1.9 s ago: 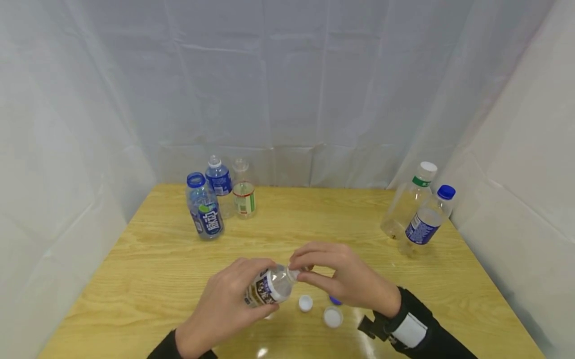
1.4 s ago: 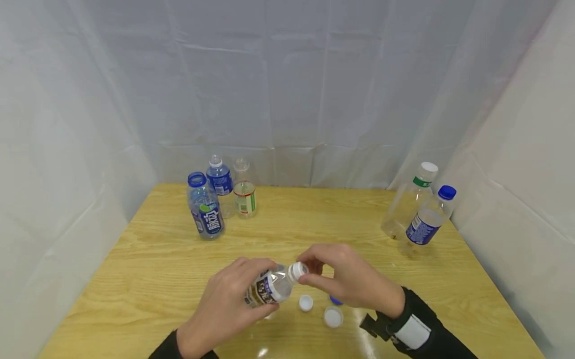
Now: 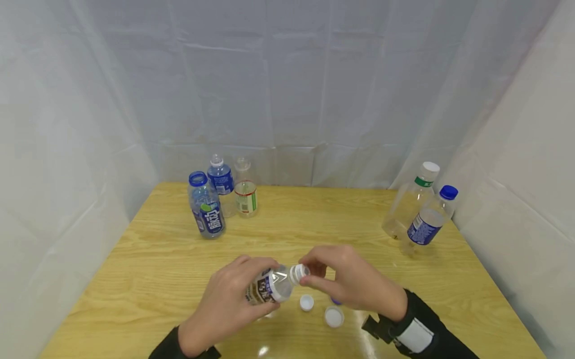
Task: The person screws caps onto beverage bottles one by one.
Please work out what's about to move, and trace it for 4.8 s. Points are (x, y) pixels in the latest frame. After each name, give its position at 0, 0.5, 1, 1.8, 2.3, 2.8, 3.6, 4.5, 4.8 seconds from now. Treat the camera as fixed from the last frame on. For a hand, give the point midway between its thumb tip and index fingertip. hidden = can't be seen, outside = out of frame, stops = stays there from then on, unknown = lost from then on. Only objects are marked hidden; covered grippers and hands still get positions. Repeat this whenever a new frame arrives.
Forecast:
clear bottle with white and black label: (267, 288) (268, 289) (267, 289) (273, 290) (269, 287) (271, 287) (275, 288) (282, 277) (301, 256)
small white bottle cap: (301, 272) (301, 274) (301, 276) (306, 272) (304, 272) (307, 273) (307, 271) (315, 259) (333, 235)
left hand: (273, 282) (275, 285) (275, 284) (280, 283) (276, 280) (278, 281) (281, 280) (287, 270) (280, 261)
right hand: (291, 274) (293, 275) (292, 277) (300, 273) (293, 270) (296, 273) (296, 273) (298, 258) (317, 235)

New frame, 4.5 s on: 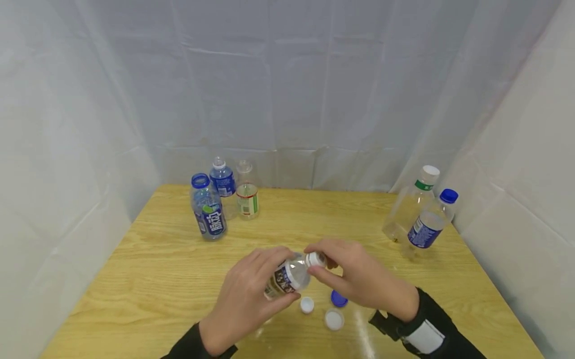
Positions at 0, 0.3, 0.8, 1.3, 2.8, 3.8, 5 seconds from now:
clear bottle with white and black label: (284, 278) (302, 257) (355, 226) (382, 218) (394, 220) (399, 216) (399, 216)
small white bottle cap: (316, 260) (335, 236) (374, 201) (395, 190) (407, 191) stops
left hand: (288, 272) (282, 263) (271, 263) (266, 264) (267, 266) (268, 269) (255, 248)
right hand: (299, 260) (318, 237) (356, 202) (379, 190) (389, 192) (338, 221) (310, 275)

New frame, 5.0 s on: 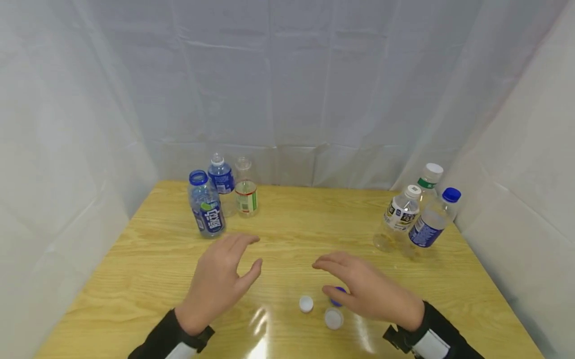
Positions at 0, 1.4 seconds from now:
left hand: (253, 247) (215, 161)
right hand: (309, 275) (319, 282)

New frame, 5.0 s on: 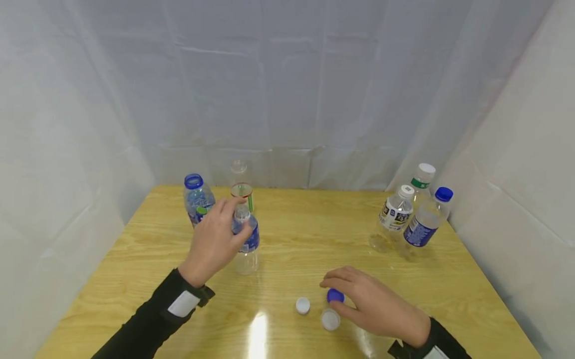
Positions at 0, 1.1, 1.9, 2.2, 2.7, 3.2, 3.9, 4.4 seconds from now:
clear bottle with blue Pocari Sweat label: (246, 239) (242, 243) (242, 239) (243, 244) (246, 257) (249, 263) (257, 272) (261, 277)
white bottle cap with blue top: (303, 305) (303, 305) (303, 305) (303, 305) (303, 305) (301, 309) (309, 293) (316, 273)
left hand: (241, 210) (238, 235) (239, 234) (241, 241) (243, 254) (245, 262) (250, 270) (254, 274)
right hand: (316, 291) (319, 292) (311, 295) (305, 295) (292, 300) (290, 309) (297, 292) (302, 272)

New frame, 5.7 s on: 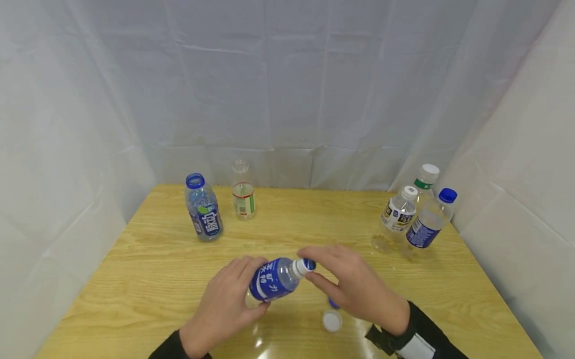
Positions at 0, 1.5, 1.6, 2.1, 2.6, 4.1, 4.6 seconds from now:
clear bottle with blue Pocari Sweat label: (270, 281) (275, 284) (275, 284) (277, 286) (278, 286) (284, 285) (286, 281)
white bottle cap with blue top: (305, 266) (313, 276) (313, 275) (314, 277) (315, 277) (321, 276) (321, 267)
left hand: (262, 279) (265, 282) (266, 282) (267, 283) (269, 283) (274, 284) (277, 279)
right hand: (294, 263) (302, 275) (302, 276) (301, 275) (304, 277) (308, 277) (307, 266)

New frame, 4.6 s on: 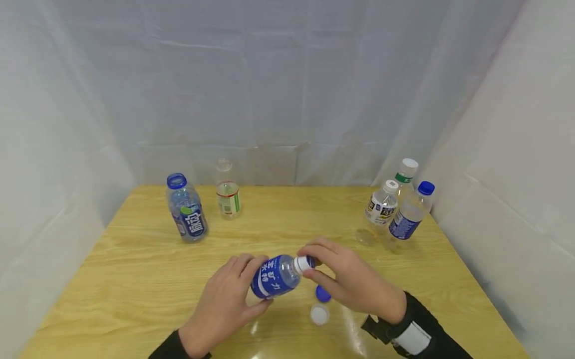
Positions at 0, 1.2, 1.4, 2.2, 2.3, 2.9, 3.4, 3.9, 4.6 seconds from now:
clear bottle with blue Pocari Sweat label: (270, 278) (379, 238) (386, 237) (389, 234) stops
white bottle cap with blue top: (305, 263) (401, 214) (407, 210) stops
left hand: (263, 277) (255, 275) (253, 276) (252, 279) (251, 280) (249, 280) (250, 278) (246, 274) (210, 237)
right hand: (293, 262) (382, 212) (387, 210) (388, 206) (389, 206) (383, 208) (338, 238) (312, 265) (303, 277)

